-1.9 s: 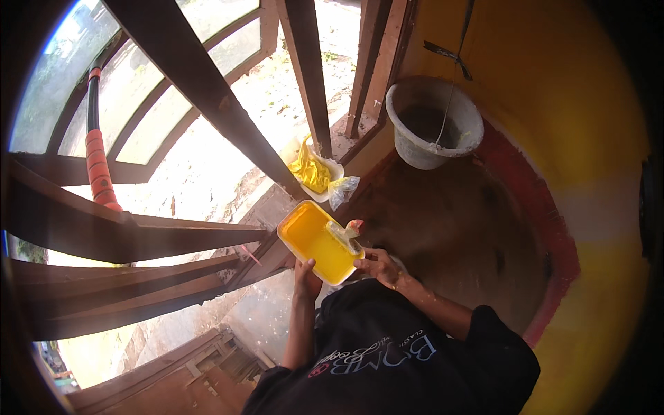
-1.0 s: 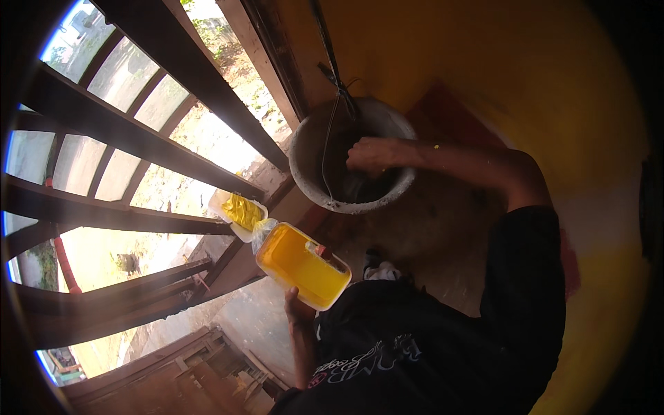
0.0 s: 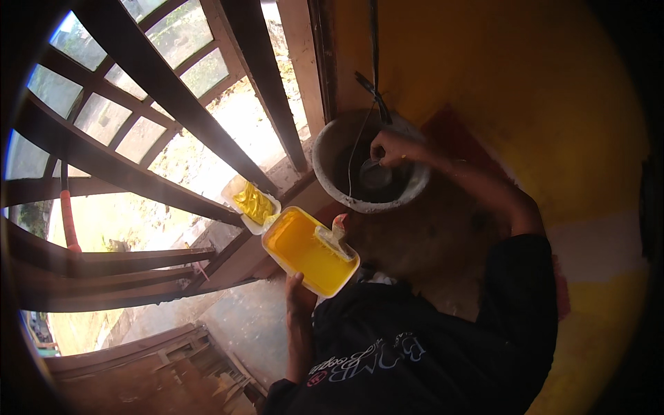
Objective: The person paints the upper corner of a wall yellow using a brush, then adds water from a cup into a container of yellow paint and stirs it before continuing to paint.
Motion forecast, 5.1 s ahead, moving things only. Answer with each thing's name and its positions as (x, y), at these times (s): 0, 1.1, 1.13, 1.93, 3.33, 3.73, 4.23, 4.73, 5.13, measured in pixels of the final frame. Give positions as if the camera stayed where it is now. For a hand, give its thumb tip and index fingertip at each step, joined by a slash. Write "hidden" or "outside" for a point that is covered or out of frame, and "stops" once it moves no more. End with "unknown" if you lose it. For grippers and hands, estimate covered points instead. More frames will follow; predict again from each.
rectangular tub of yellow paint: (310, 251) (353, 269) (352, 268) (342, 268) (333, 277) (342, 269) (352, 266) stops
red-handled paintbrush: (335, 238) (392, 290) (392, 289) (385, 286) (365, 296) (374, 288) (386, 290) stops
clear plastic cup: (376, 173) (364, 213) (361, 214) (342, 221) hidden (372, 162) (389, 173) (361, 216) (356, 219)
left hand: (297, 274)/(303, 252) (325, 268)/(348, 251) (324, 268)/(347, 251) (317, 270)/(338, 248) (309, 287)/(321, 266) (319, 278)/(331, 256) (324, 268)/(343, 250) stops
right hand: (382, 163)/(373, 159) (379, 210)/(380, 204) (378, 215)/(379, 210) (372, 255)/(368, 253) (361, 167)/(356, 157) (375, 149)/(370, 145) (391, 158)/(392, 152) (365, 209)/(371, 201) (359, 216)/(369, 210)

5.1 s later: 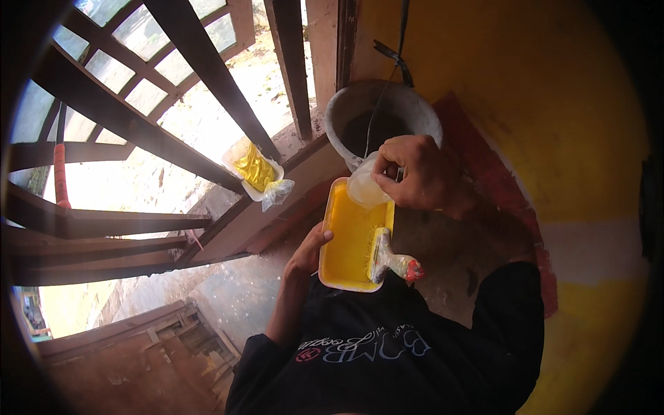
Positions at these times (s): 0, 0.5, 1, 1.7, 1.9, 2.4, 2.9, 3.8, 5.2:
rectangular tub of yellow paint: (356, 234) (354, 233) (354, 242) (424, 235) (448, 226) (477, 203) (499, 162) (503, 152) (491, 141)
red-handled paintbrush: (392, 260) (388, 263) (380, 274) (443, 257) (463, 248) (500, 221) (529, 173) (514, 116) (508, 154)
clear plastic cup: (369, 182) (378, 181) (395, 147) (366, 143) stops
left hand: (330, 232)/(350, 215) (329, 229)/(350, 215) (328, 242)/(349, 221) (412, 241)/(414, 226) (437, 228)/(437, 217) (465, 192)/(478, 193) (487, 154)/(497, 154) (490, 145)/(497, 138) (476, 133)/(487, 131)
right hand: (376, 175)/(387, 170) (389, 170)/(397, 165) (401, 135)/(400, 132) (456, 277)/(452, 236) (474, 262)/(472, 228) (503, 233)/(495, 218) (520, 172)/(527, 160) (516, 126)/(516, 119) (509, 162)/(508, 152)

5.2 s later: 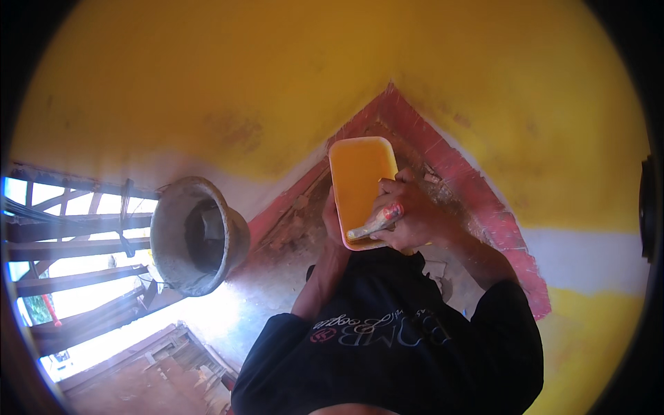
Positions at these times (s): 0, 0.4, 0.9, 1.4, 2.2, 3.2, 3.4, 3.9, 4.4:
rectangular tub of yellow paint: (364, 192) (367, 185) (367, 185) (362, 180) (364, 183) (365, 178) (362, 179) (357, 181) (359, 187)
red-handled paintbrush: (377, 222) (372, 174) (370, 152) (381, 203) (375, 143) (379, 193) (374, 196) (366, 170) (360, 141)
left hand: (336, 188)/(357, 178) (335, 179)/(355, 164) (338, 178)/(357, 167) (333, 174)/(355, 161) (334, 181)/(353, 169) (335, 174)/(359, 164) (333, 175)/(357, 163) (326, 177)/(346, 161) (331, 183)/(348, 167)
right hand: (379, 234)/(374, 220) (367, 193)/(364, 176) (369, 162)/(376, 153) (375, 213)/(376, 204) (365, 161)/(373, 152) (376, 215)/(371, 186) (371, 216)/(366, 190) (359, 189)/(359, 167) (350, 159)/(360, 152)

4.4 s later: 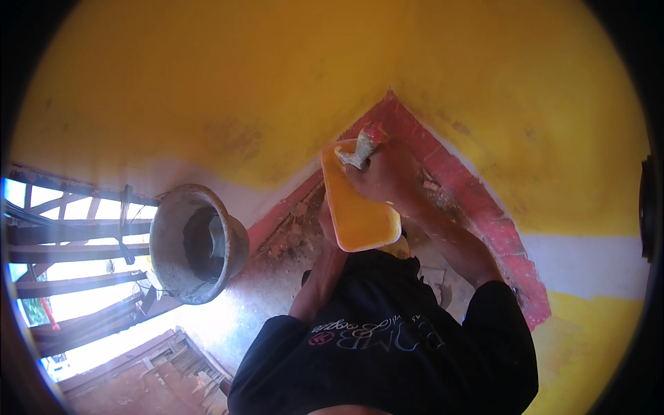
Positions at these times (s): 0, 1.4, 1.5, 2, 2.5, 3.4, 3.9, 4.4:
rectangular tub of yellow paint: (360, 196) (349, 186) (350, 187) (354, 189) (354, 193) (353, 184) (356, 193) (352, 191)
red-handled paintbrush: (361, 149) (373, 193) (373, 190) (352, 160) (351, 153) (363, 198) (358, 147) (373, 185)
right hand: (351, 168)/(361, 161) (358, 209)/(359, 192) (357, 207)/(357, 188) (344, 181)/(353, 171) (350, 163)/(358, 154) (358, 216)/(356, 196) (350, 165)/(353, 152) (362, 191)/(373, 190)

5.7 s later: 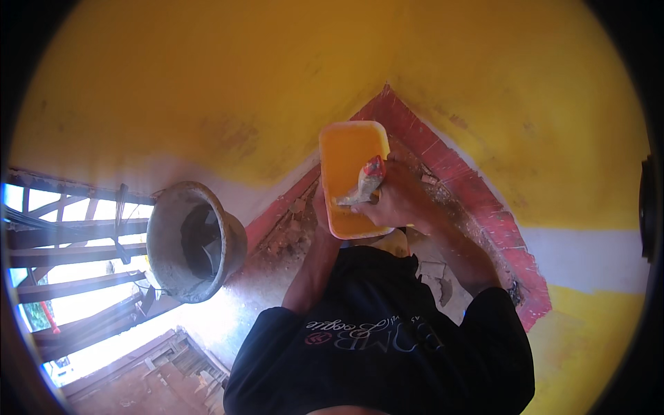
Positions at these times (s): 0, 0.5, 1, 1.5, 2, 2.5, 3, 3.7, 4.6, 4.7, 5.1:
red-handled paintbrush: (366, 185) (349, 150) (360, 140) (352, 147) (373, 179) (371, 195) (359, 148) (377, 188) (351, 167) (348, 152) (360, 141)
right hand: (358, 207)/(354, 183) (344, 169)/(352, 161) (349, 158)/(357, 150) (356, 155)/(357, 145) (368, 182)/(375, 180) (361, 210)/(363, 192) (352, 165)/(355, 149) (362, 198)/(368, 188) (337, 187)/(342, 173) (336, 171)/(342, 157) (356, 164)/(361, 149)

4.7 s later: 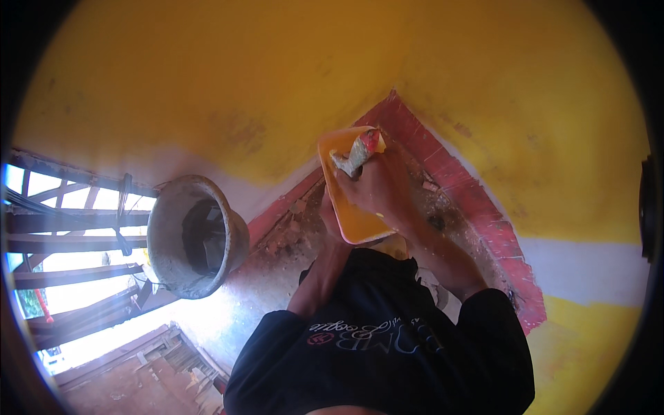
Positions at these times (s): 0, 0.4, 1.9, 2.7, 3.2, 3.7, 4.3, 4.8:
red-handled paintbrush: (357, 155) (369, 145) (359, 162) (360, 148) (351, 161) (361, 182) (354, 171) (371, 192)
right hand: (344, 172)/(351, 159) (364, 166)/(369, 152) (358, 182)/(356, 160) (352, 170)/(350, 148) (358, 166)/(346, 155) (369, 187)/(349, 173) (362, 181)/(361, 173) (364, 209)/(367, 196)

